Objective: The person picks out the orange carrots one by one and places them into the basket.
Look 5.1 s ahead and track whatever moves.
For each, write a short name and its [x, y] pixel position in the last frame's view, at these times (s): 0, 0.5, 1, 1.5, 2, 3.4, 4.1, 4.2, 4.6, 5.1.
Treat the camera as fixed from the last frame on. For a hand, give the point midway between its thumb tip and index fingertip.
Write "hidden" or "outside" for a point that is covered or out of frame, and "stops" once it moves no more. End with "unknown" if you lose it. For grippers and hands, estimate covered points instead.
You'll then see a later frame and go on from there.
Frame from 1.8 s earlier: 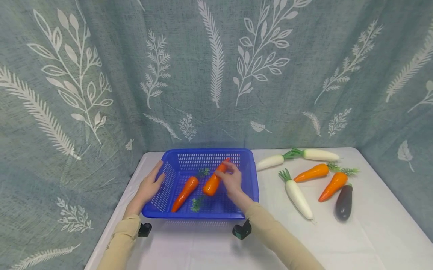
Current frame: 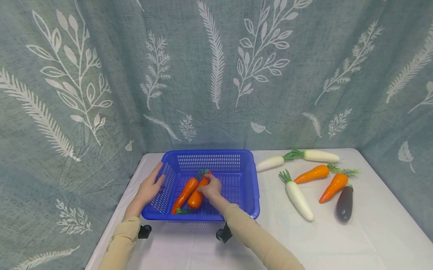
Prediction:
orange carrot with red tip: [198, 194] [197, 197] [194, 194] [191, 194] stops
right hand: [193, 182] [191, 186] [188, 191] [185, 193] [185, 192] [186, 189] [184, 189] [184, 189] [185, 188] [189, 189]

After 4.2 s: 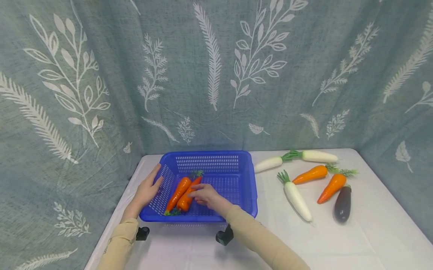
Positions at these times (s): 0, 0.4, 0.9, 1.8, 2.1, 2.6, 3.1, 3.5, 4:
right hand: [182, 190] [183, 190] [187, 190] [196, 187] [202, 187] [211, 185] [223, 180] [236, 172] [257, 174]

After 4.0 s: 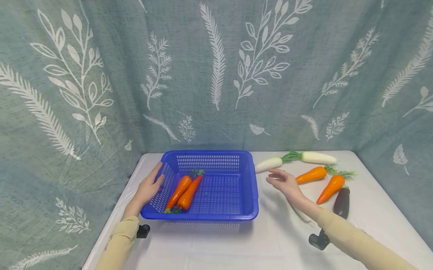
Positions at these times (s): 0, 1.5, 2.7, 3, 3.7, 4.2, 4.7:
right hand: [258, 173] [306, 172] stops

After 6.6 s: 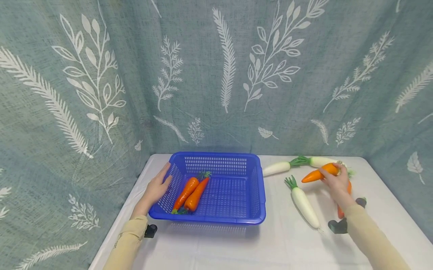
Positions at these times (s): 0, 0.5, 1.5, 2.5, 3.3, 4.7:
light orange carrot: [321, 173] [321, 169] [312, 171] [299, 171] [284, 174] [259, 178]
right hand: [315, 165] [314, 160] [305, 161] [293, 161] [278, 164] [253, 167]

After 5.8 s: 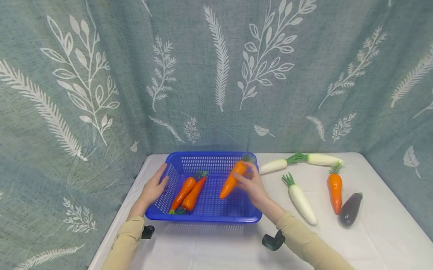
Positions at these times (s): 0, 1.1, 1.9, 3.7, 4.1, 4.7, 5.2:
light orange carrot: [234, 178] [215, 183] [206, 189] [204, 196] stops
right hand: [229, 168] [210, 172] [200, 177] [197, 190] [195, 190] stops

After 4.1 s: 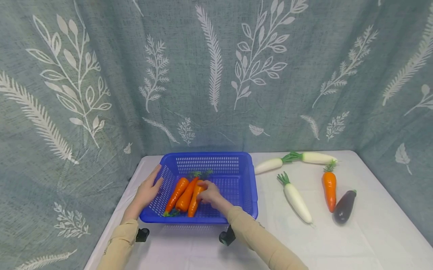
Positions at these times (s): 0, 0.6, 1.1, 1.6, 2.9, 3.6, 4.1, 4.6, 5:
right hand: [190, 191] [190, 190] [191, 188] [193, 185] [196, 185] [205, 186] [214, 186] [224, 184] [229, 181]

